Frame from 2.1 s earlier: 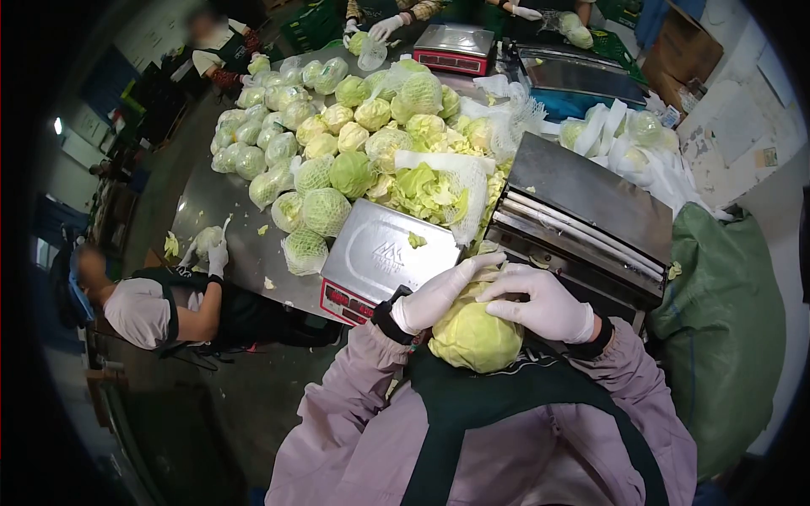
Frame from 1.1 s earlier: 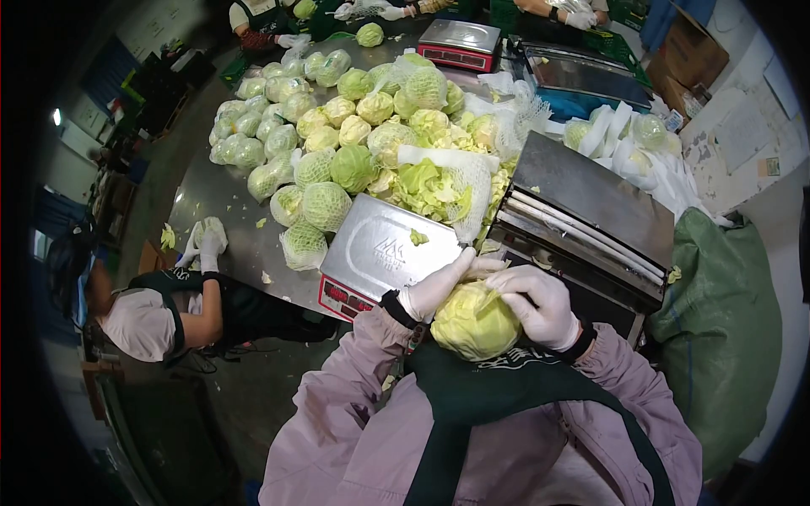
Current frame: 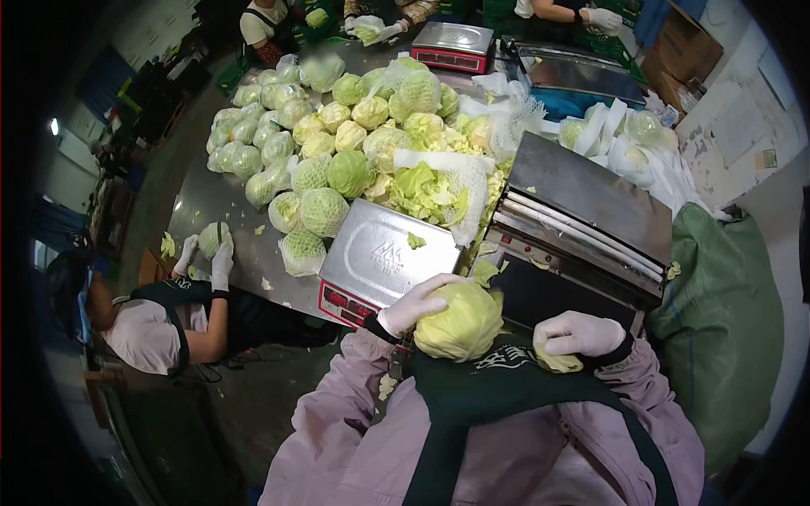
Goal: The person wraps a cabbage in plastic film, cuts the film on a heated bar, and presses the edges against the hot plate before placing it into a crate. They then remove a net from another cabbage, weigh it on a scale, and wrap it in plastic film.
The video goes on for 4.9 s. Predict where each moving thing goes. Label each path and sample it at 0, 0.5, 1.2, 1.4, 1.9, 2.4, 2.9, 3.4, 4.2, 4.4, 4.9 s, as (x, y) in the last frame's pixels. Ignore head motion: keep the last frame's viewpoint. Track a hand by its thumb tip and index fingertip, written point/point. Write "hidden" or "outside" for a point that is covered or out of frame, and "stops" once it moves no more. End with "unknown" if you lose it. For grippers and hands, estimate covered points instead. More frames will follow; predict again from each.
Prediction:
pale green cabbage: (458, 321) (440, 322) (459, 325) (459, 324) (469, 326) (471, 327) (464, 325) (468, 317) (457, 321) stops
left hand: (444, 298)/(465, 284) (414, 298)/(435, 295) unknown
right hand: (544, 347)/(544, 354) (461, 272)/(458, 247) (474, 326)/(478, 302) (468, 313)/(467, 289) (473, 319)/(468, 301) (476, 337)/(466, 313) (472, 346)/(462, 326) (478, 337)/(473, 331) (470, 296)/(458, 283) (467, 337)/(456, 321) (492, 349)/(490, 345)

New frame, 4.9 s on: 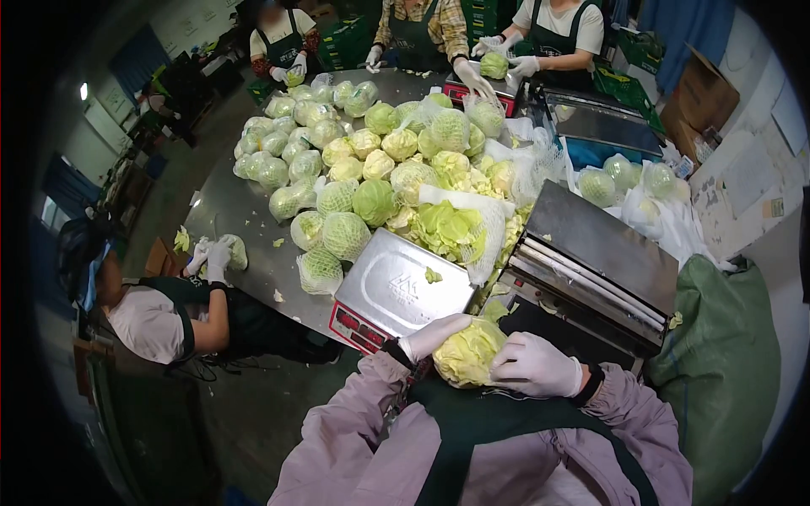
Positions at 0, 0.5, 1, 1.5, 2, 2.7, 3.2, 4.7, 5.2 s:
pale green cabbage: (470, 352) (443, 352) (456, 359) (457, 356) (454, 355) (454, 361) (443, 352) (454, 356) (442, 351)
narrow torn cabbage leaf: hidden (523, 372) (422, 261) stops
left hand: (467, 319)/(481, 322) (434, 338)/(451, 328) (446, 323)/(466, 324) (442, 322)/(465, 326) (443, 330)/(462, 328) (437, 338)/(455, 338) (413, 334)/(443, 329) (432, 337)/(452, 337) (413, 332)/(441, 328)
right hand: (499, 384)/(498, 379) (533, 364)/(531, 357) (466, 353)/(463, 329) (524, 348)/(514, 332) (488, 376)/(483, 346) (484, 384)/(481, 371) (480, 390)/(477, 386) (466, 385)/(475, 374) (468, 393)/(472, 387)

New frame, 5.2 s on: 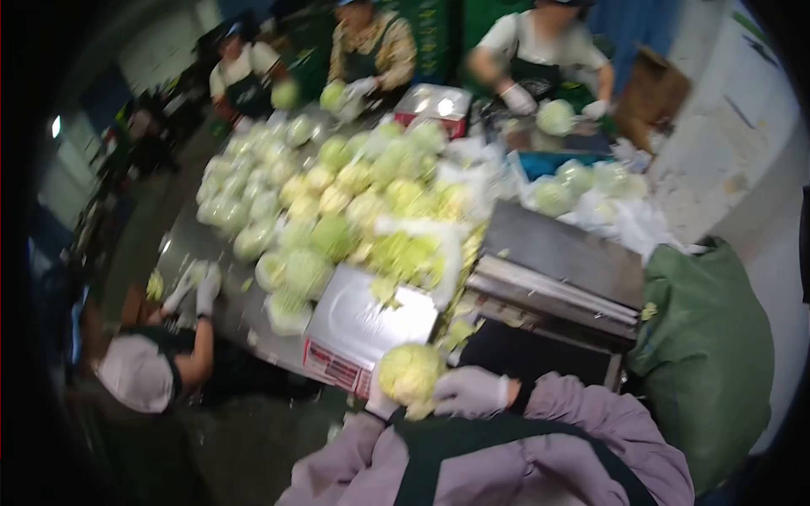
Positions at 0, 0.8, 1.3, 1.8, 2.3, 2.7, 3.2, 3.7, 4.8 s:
pale green cabbage: (411, 374) (378, 365) (390, 372) (405, 348) (411, 364) (418, 366) (422, 369) (425, 370) (355, 369)
left hand: (382, 360)/(409, 353) (368, 361)/(388, 343) (386, 365)/(403, 348) (351, 351)/(383, 332) (370, 356)/(408, 341) (386, 357)/(414, 346) (393, 353)/(420, 348) (393, 353)/(425, 349) (319, 364)/(348, 346)
right hand: (440, 412)/(444, 405) (400, 380)/(378, 342) (443, 300)/(435, 282) (423, 362)/(421, 316) (440, 376)/(420, 345) (435, 352)/(434, 347) (435, 366)/(426, 355) (448, 362)/(448, 356) (412, 265)/(412, 252)

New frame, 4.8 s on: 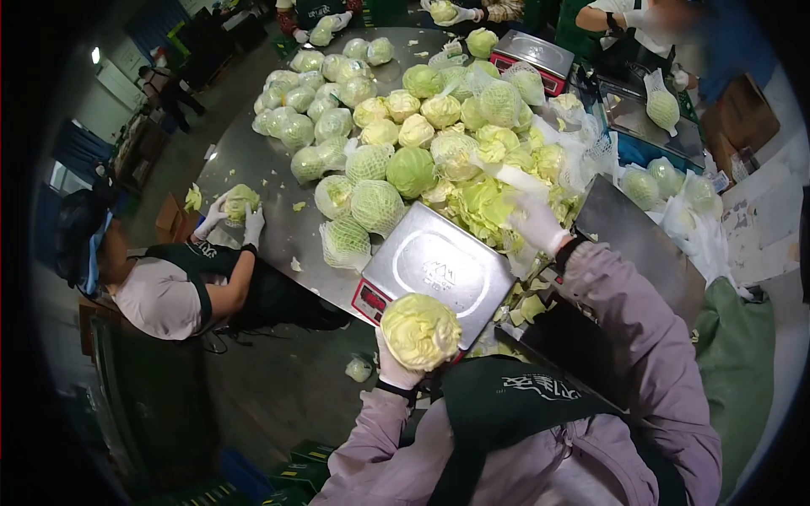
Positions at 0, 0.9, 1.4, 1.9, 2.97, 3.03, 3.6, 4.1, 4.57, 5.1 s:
pale green cabbage: (420, 331) (452, 275) (453, 274) (456, 282) (444, 284) (444, 283) (454, 273) stops
left hand: (380, 320)/(417, 304) (458, 304)/(423, 264) (458, 300)/(429, 268) (450, 297)/(435, 284) (371, 284)/(347, 265) (370, 289)/(336, 266) (461, 305)/(427, 260) (377, 281)/(374, 273) (351, 308)/(349, 300) (456, 275)/(458, 257)
right hand: (508, 228)/(509, 214) (519, 216)/(516, 205) (472, 295)/(478, 253) (471, 311)/(481, 264) (454, 307)/(449, 257) (451, 299)/(446, 258) (541, 159)/(545, 147) (552, 316)/(540, 305) (584, 310)/(572, 301) (576, 370)/(567, 357)

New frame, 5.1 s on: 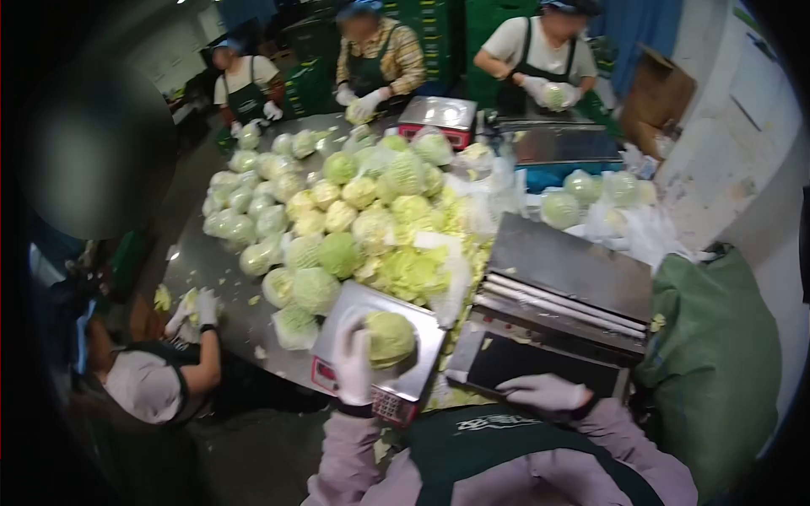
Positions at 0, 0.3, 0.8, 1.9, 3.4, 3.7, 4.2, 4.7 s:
pale green cabbage: (386, 339) (386, 339) (386, 339) (390, 335) (373, 330) (370, 331) (374, 317) (553, 264)
left hand: (368, 334)/(367, 319) (441, 301)/(440, 298) (452, 238)/(464, 251) (424, 349)/(376, 329) (388, 348)/(349, 328) (386, 345)/(347, 327) (365, 324)/(388, 318) (556, 263)/(566, 262)
right hand: (514, 393)/(505, 384) (612, 316)/(605, 302) (648, 242)/(645, 233) (615, 254)/(612, 225) (462, 379)/(471, 370) (467, 393)/(475, 383) (554, 393)/(547, 386) (611, 272)/(603, 268)

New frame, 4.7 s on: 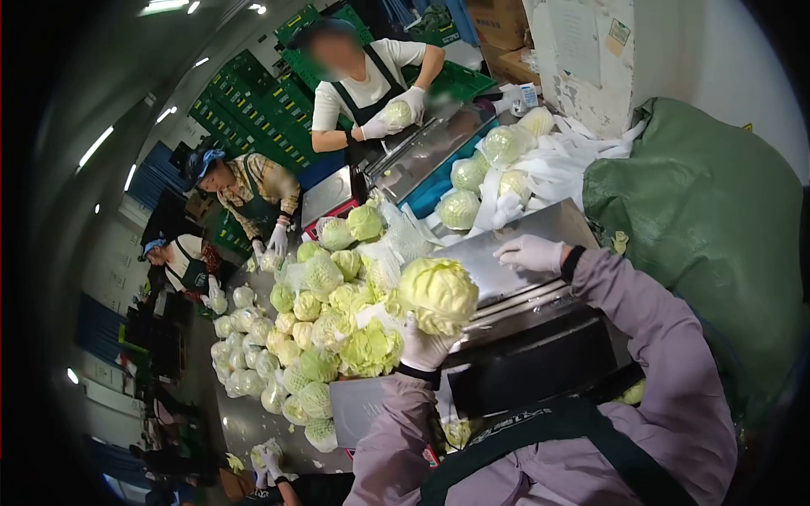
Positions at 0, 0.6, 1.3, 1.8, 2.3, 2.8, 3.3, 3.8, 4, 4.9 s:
pale green cabbage: (437, 295) (491, 253) (503, 270) stops
left hand: (407, 313)/(439, 291) (489, 270)/(471, 243) (482, 262)/(484, 259) (484, 267)/(487, 262) (483, 262)/(484, 263) (434, 257)/(431, 252) (432, 310)/(432, 296) (470, 339)/(482, 328) (474, 325)/(474, 324) (465, 334)/(468, 321)
right hand: (500, 260)/(495, 259) (504, 229)/(499, 213) (504, 262)/(496, 238) (514, 260)/(503, 236) (518, 258)/(505, 236) (505, 266)/(504, 239) (557, 265)/(551, 247) (563, 297)/(561, 297) (566, 284)/(568, 285) (566, 284)/(567, 281)

